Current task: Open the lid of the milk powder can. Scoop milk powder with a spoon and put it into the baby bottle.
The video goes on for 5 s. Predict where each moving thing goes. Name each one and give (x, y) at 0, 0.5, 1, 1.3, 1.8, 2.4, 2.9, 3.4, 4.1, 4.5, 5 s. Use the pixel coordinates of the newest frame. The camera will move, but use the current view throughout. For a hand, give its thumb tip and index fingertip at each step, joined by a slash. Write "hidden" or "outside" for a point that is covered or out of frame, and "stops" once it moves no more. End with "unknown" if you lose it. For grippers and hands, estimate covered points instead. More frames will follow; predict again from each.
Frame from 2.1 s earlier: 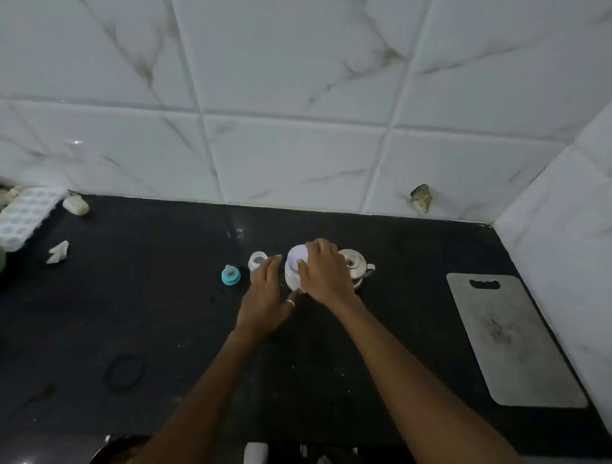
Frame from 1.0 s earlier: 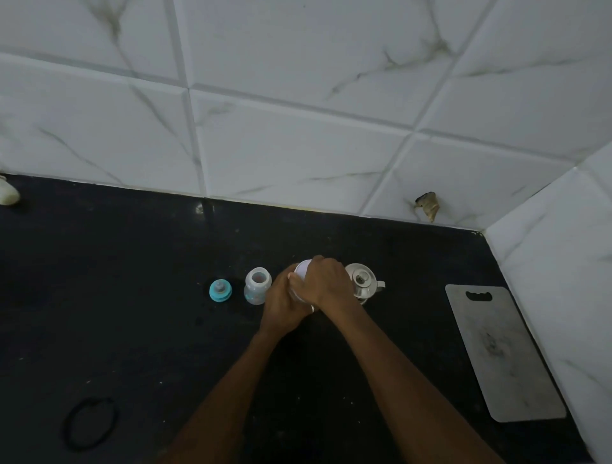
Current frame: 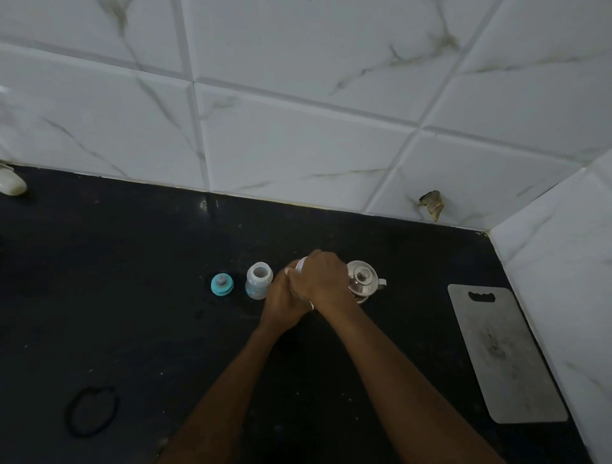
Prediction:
round lavender jar lid: (308, 269) (310, 269) (308, 271) (310, 275) (310, 268) (357, 316) (358, 345) (360, 351) stops
milk powder jar: (300, 287) (300, 287) (300, 287) (300, 287) (300, 287) (300, 287) (300, 287) (300, 287) (311, 281) (311, 281) (316, 280)
left hand: (311, 294)/(304, 273) (322, 300)/(304, 266) (318, 297)/(303, 264) (317, 299)/(304, 265) (317, 298)/(304, 263) (329, 303)/(313, 268) (328, 304)/(311, 267) (330, 307)/(293, 260) (321, 302)/(305, 265) (319, 306)/(298, 261) (320, 309)/(307, 260)
right hand: (290, 268)/(315, 260) (296, 261)/(322, 246) (294, 285)/(309, 252) (302, 298)/(301, 253) (292, 279)/(308, 250) (342, 328)/(359, 294) (342, 356)/(359, 323) (335, 340)/(362, 312) (323, 279)/(318, 266) (325, 279)/(323, 264) (331, 276)/(334, 265)

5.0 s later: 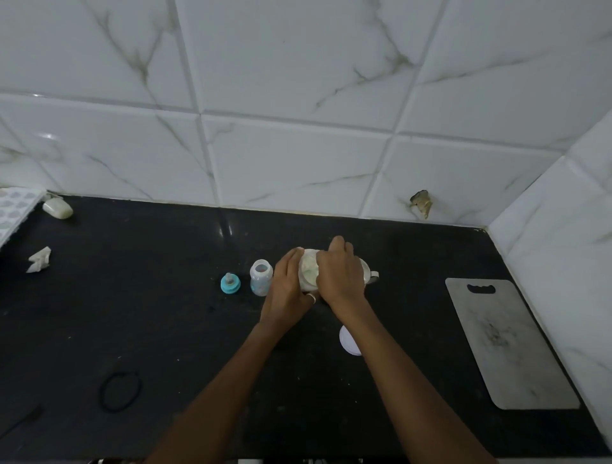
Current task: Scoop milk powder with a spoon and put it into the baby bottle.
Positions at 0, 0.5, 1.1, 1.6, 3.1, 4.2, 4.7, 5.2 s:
pale green measuring scoop: hidden hidden hidden (322, 268) (318, 270) (326, 259) (326, 257) (319, 248)
left hand: (314, 296)/(299, 252) (318, 294)/(303, 251) (312, 296)/(302, 252) (316, 291)/(294, 250) (317, 293)/(306, 249) (324, 289)/(300, 256) (320, 288)/(295, 258) (314, 269)/(278, 242)
right hand: (321, 266)/(324, 256) (326, 283)/(325, 276) (324, 279)/(317, 282) (333, 268)/(325, 267) (324, 268)/(315, 264) (348, 261)/(344, 255) (346, 260)/(344, 255) (340, 251)/(338, 246)

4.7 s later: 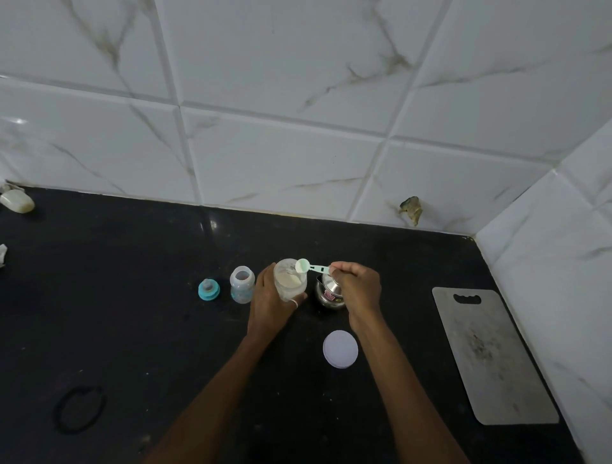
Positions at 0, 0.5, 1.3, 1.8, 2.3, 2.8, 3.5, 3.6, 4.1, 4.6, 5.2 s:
pale green measuring scoop: (312, 267) (304, 257) (279, 260) (276, 204) (265, 177) (252, 186) (253, 189) (260, 187) (306, 222) (287, 276) hidden
clear baby bottle: (242, 285) (242, 285) (241, 283) (246, 233) (246, 213) (246, 215) (247, 216) (246, 218) (246, 236) (241, 248) (247, 254)
left hand: (305, 298)/(279, 266) (298, 279)/(261, 249) (246, 296)/(246, 277) (260, 239)/(246, 212) (265, 214)/(239, 187) (265, 212)/(239, 185) (266, 214)/(241, 188) (267, 217)/(242, 190) (263, 242)/(244, 214) (259, 254)/(243, 229) (264, 261)/(246, 236)
right hand: (333, 271)/(331, 265) (326, 261)/(324, 256) (303, 265)/(301, 258) (306, 210)/(303, 204) (298, 172)/(293, 164) (283, 197)/(275, 185) (291, 195)/(275, 191) (292, 190)/(285, 179) (330, 234)/(329, 227) (301, 269)/(290, 271) (291, 270)/(288, 266)

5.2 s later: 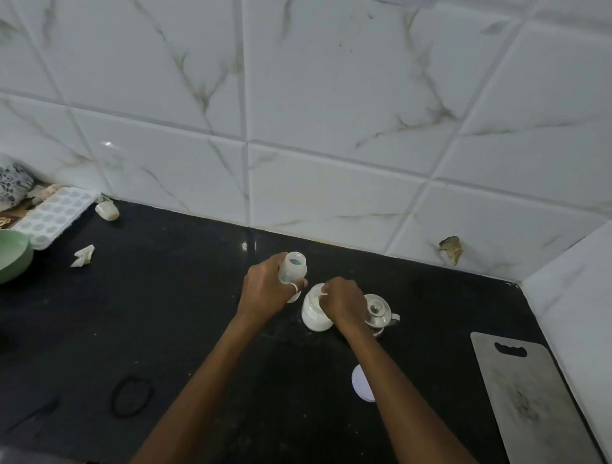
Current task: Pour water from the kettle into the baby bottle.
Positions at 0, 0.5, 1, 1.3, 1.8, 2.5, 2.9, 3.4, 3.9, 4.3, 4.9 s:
clear baby bottle: (293, 274) (329, 284) (357, 295) (359, 298) (344, 297) (344, 219) (340, 207) (334, 205) stops
small steel kettle: (374, 315) (374, 315) (374, 315) (372, 316) (377, 305) (400, 212) (408, 186) (407, 165) (409, 161) (408, 155) (407, 146)
left hand: (307, 282)/(293, 257) (341, 297)/(334, 269) (368, 310)/(363, 283) (368, 312)/(368, 286) (355, 312)/(349, 284) (360, 229)/(348, 195) (359, 213)/(346, 178) (354, 208)/(337, 172) (353, 213)/(338, 179) (356, 213)/(335, 176) (353, 212)/(333, 177)
right hand: (329, 294)/(325, 290) (387, 286)/(384, 307) (393, 297)/(388, 318) (393, 298)/(390, 324) (397, 287)/(402, 316) (436, 172)/(436, 208) (435, 131)/(447, 171) (414, 102)/(439, 134) (405, 104)/(442, 120) (398, 100)/(439, 107) (392, 96)/(432, 95)

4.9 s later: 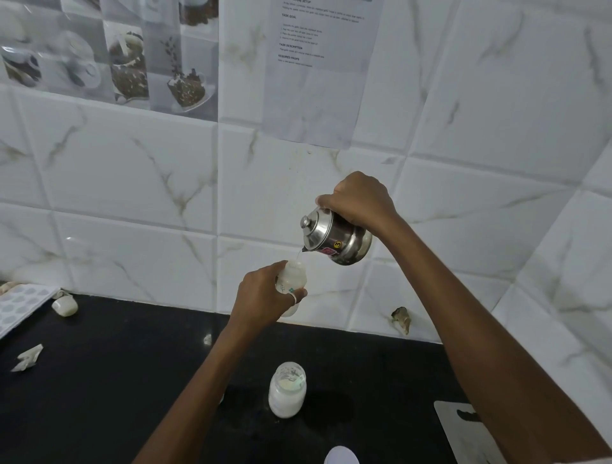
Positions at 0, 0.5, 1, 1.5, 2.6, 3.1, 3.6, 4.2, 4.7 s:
small steel kettle: (338, 237) (339, 234) (337, 234) (338, 229) (337, 224) (336, 225) (334, 225) (331, 222) (330, 222)
right hand: (324, 205)/(348, 205) (326, 203)/(349, 200) (323, 203)/(345, 202) (324, 199)/(347, 195) (324, 195)/(345, 187) (323, 195)/(344, 186) (322, 195)/(343, 185) (319, 194)/(339, 183) (319, 192)/(337, 181)

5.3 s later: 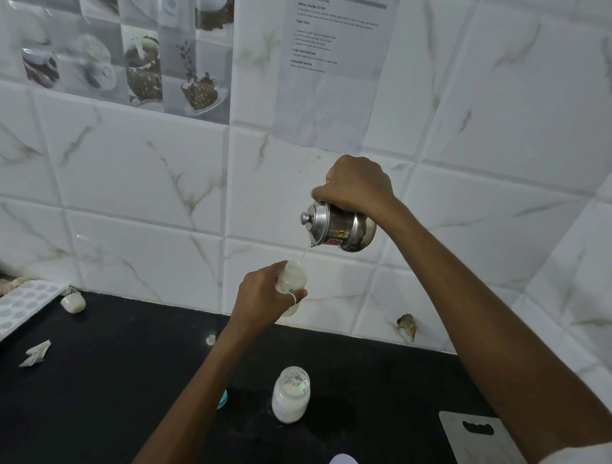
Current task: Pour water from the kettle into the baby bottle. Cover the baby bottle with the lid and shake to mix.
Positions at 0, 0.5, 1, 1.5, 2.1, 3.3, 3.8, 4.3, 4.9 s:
clear baby bottle: (291, 286) (292, 286) (292, 285) (292, 285) (298, 289) (304, 346) (306, 349) (313, 352) (303, 355)
small steel kettle: (339, 227) (338, 228) (337, 231) (337, 253) (354, 268) (340, 392) (338, 398) stops
left hand: (306, 289)/(289, 262) (307, 289)/(289, 261) (308, 289)/(291, 261) (309, 289)/(293, 263) (314, 291)/(299, 266) (317, 355)/(306, 330) (317, 359)/(311, 332) (325, 363)/(321, 338) (314, 369)/(309, 340)
right hand: (329, 197)/(347, 186) (327, 199)/(344, 188) (326, 202)/(340, 192) (331, 217)/(348, 231) (372, 241)/(376, 253) (352, 373)/(351, 396) (352, 383)/(354, 399) (362, 375)/(365, 394) (348, 353)/(369, 338)

